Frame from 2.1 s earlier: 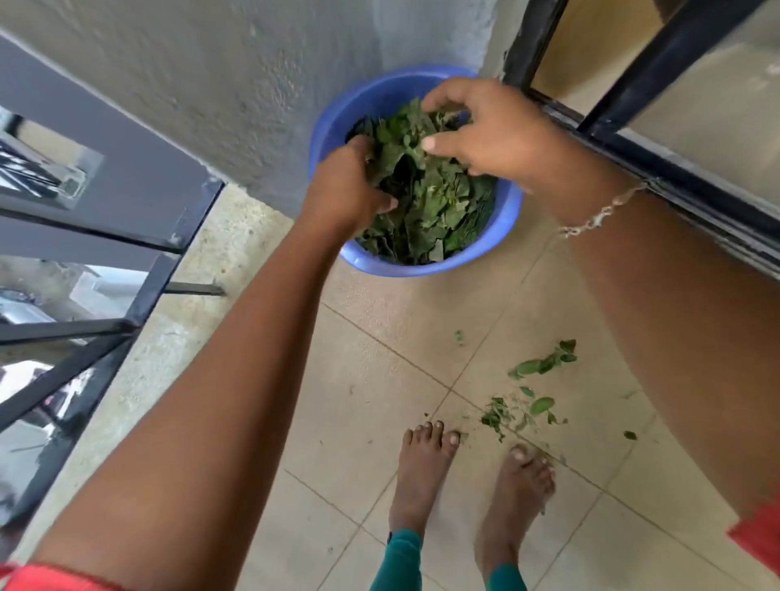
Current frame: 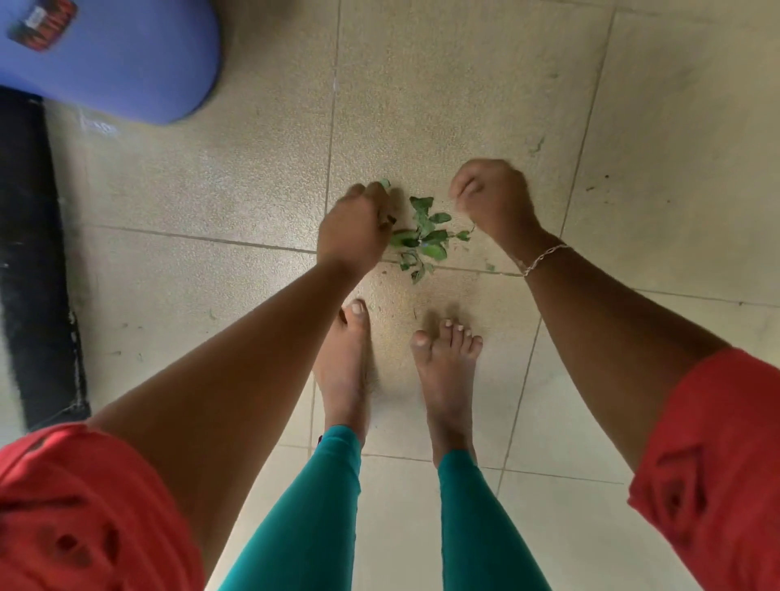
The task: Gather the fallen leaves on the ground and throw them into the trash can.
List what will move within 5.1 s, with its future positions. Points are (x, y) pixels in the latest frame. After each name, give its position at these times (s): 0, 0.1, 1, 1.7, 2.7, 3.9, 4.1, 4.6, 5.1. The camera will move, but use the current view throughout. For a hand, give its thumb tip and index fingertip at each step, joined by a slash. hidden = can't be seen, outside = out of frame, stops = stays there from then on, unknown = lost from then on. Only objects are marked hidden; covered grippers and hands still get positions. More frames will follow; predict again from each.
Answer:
small bunch of green leaves: (422, 239) (422, 239) (395, 235) outside hidden hidden hidden hidden hidden
green leaf with leaf scraps: hidden hidden hidden outside hidden (354, 286) (355, 289) (376, 295) (338, 289)
left hand: (381, 215)/(380, 199) (382, 225)/(366, 178) (384, 243)/(395, 236) unknown

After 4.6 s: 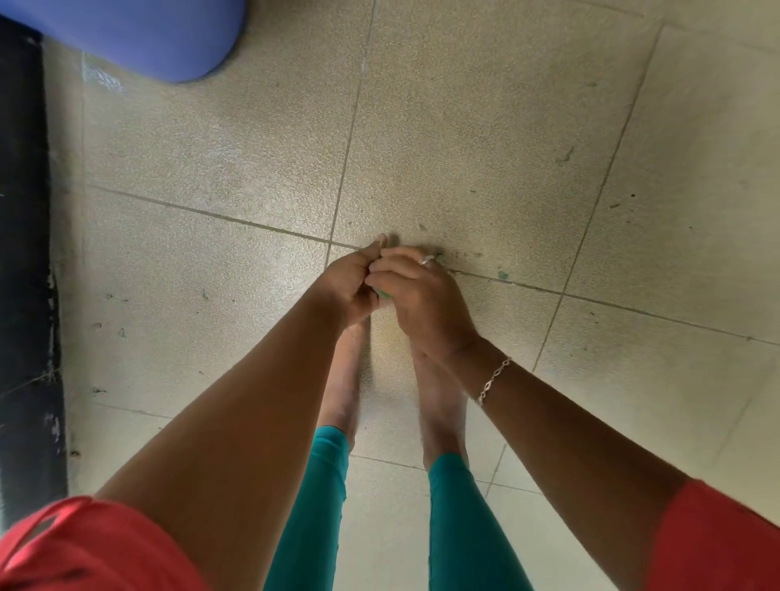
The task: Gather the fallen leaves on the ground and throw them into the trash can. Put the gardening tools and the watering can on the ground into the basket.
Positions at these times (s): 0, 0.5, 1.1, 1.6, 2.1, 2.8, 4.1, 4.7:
green leaf with leaf scraps: (383, 292) (343, 281) (368, 275) (391, 264) outside hidden hidden hidden
left hand: (383, 237)/(402, 250) (350, 233)/(356, 252) (374, 226)/(387, 247) (384, 215)/(421, 232) unknown
right hand: (385, 279)/(366, 277) (408, 289)/(436, 234) (429, 254)/(429, 270) (430, 230)/(407, 221) (449, 12)/outside unknown

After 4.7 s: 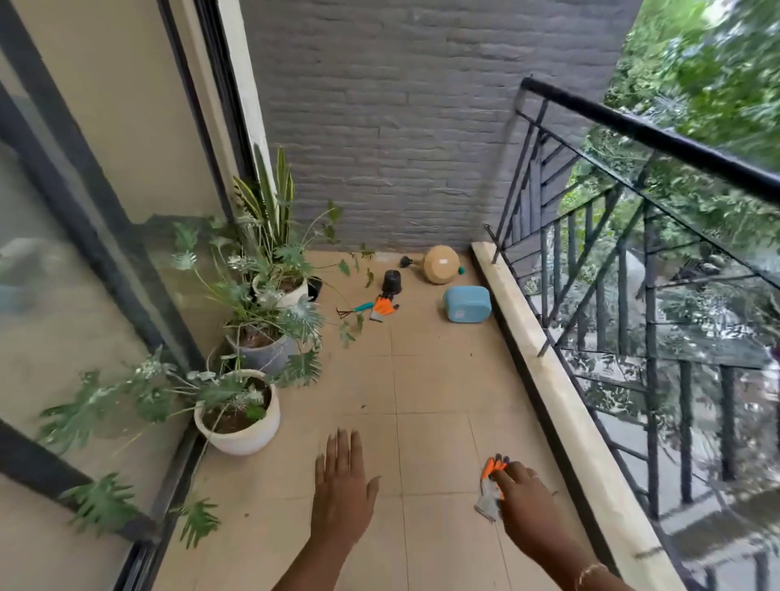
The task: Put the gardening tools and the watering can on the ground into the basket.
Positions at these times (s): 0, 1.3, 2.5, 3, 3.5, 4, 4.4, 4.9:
beige watering can: (440, 264) (440, 264) (440, 264) (440, 264) (440, 264) (440, 264) (439, 264) (456, 213)
left hand: (382, 515)/(352, 454) (359, 244)/(347, 247) (416, 179)/(409, 179) (429, 177)/(422, 182) (435, 188)/(430, 194) (424, 243)/(420, 249) (418, 259)/(416, 265) (433, 210)/(434, 210)
right hand: (501, 518)/(489, 486) (415, 282)/(418, 263) (465, 182)/(467, 180) (470, 177)/(474, 176) (467, 194)/(470, 198) (458, 247)/(460, 251) (458, 265)/(459, 269) (478, 220)/(481, 221)

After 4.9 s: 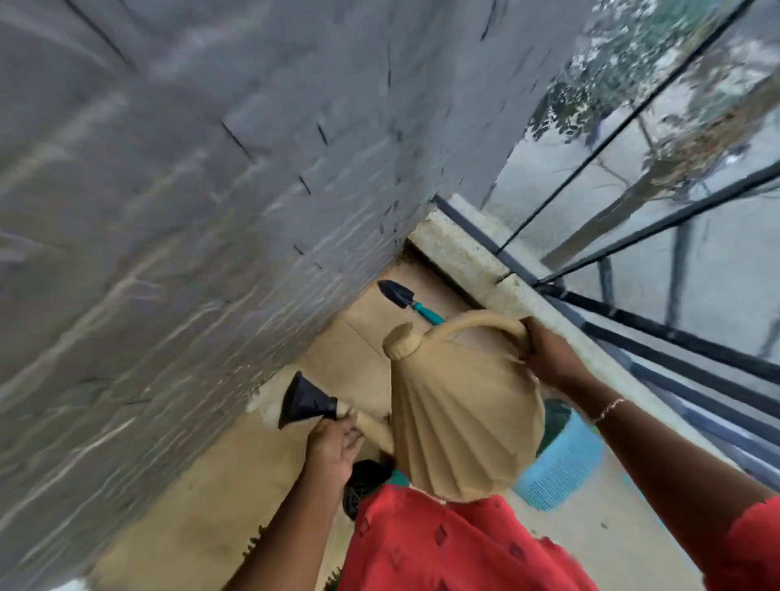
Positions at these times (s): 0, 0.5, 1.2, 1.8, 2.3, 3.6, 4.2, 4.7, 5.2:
beige watering can: (461, 414) (531, 536) outside hidden hidden hidden outside outside outside
left hand: (358, 413)/(359, 407) (333, 429)/(351, 407) outside/(720, 517) unknown
right hand: (520, 352)/(517, 332) (607, 542)/(622, 505) outside unknown

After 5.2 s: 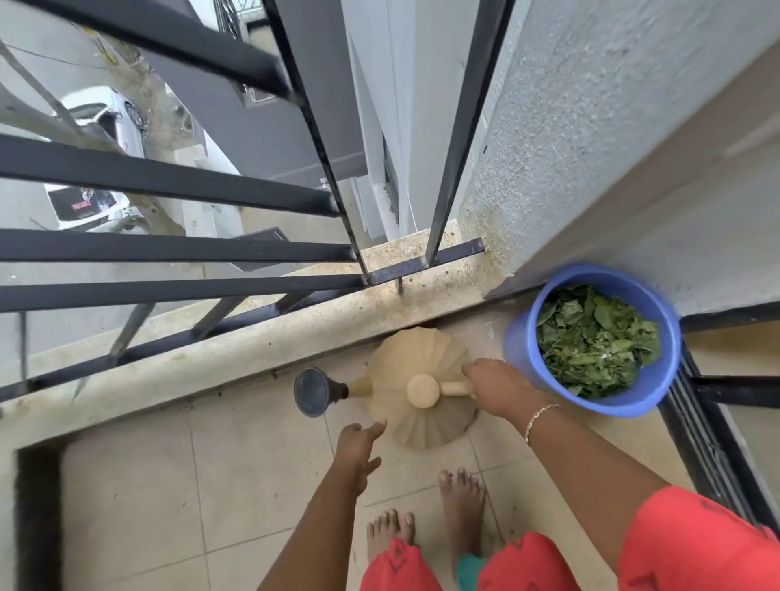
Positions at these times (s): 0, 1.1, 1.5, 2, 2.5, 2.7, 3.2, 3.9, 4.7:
beige watering can: (422, 388) (431, 403) stops

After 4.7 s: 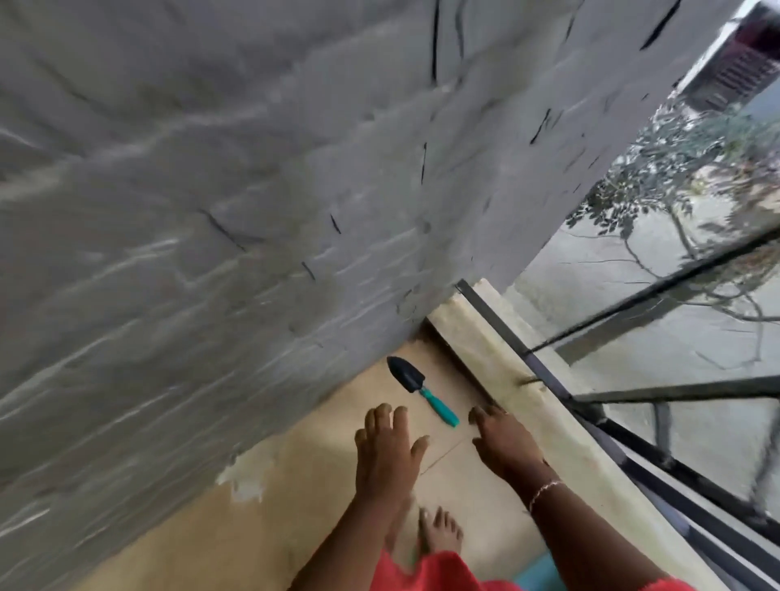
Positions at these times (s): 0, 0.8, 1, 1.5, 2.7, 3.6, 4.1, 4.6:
black trowel with teal handle: (420, 389) (427, 397) (455, 414) (593, 517) hidden hidden hidden hidden
left hand: (429, 439)/(408, 410) (409, 405)/(392, 386) (400, 431)/(389, 412) (490, 355)/(495, 375) unknown
right hand: (477, 432)/(470, 415) (446, 410)/(445, 406) (476, 444)/(476, 427) outside unknown

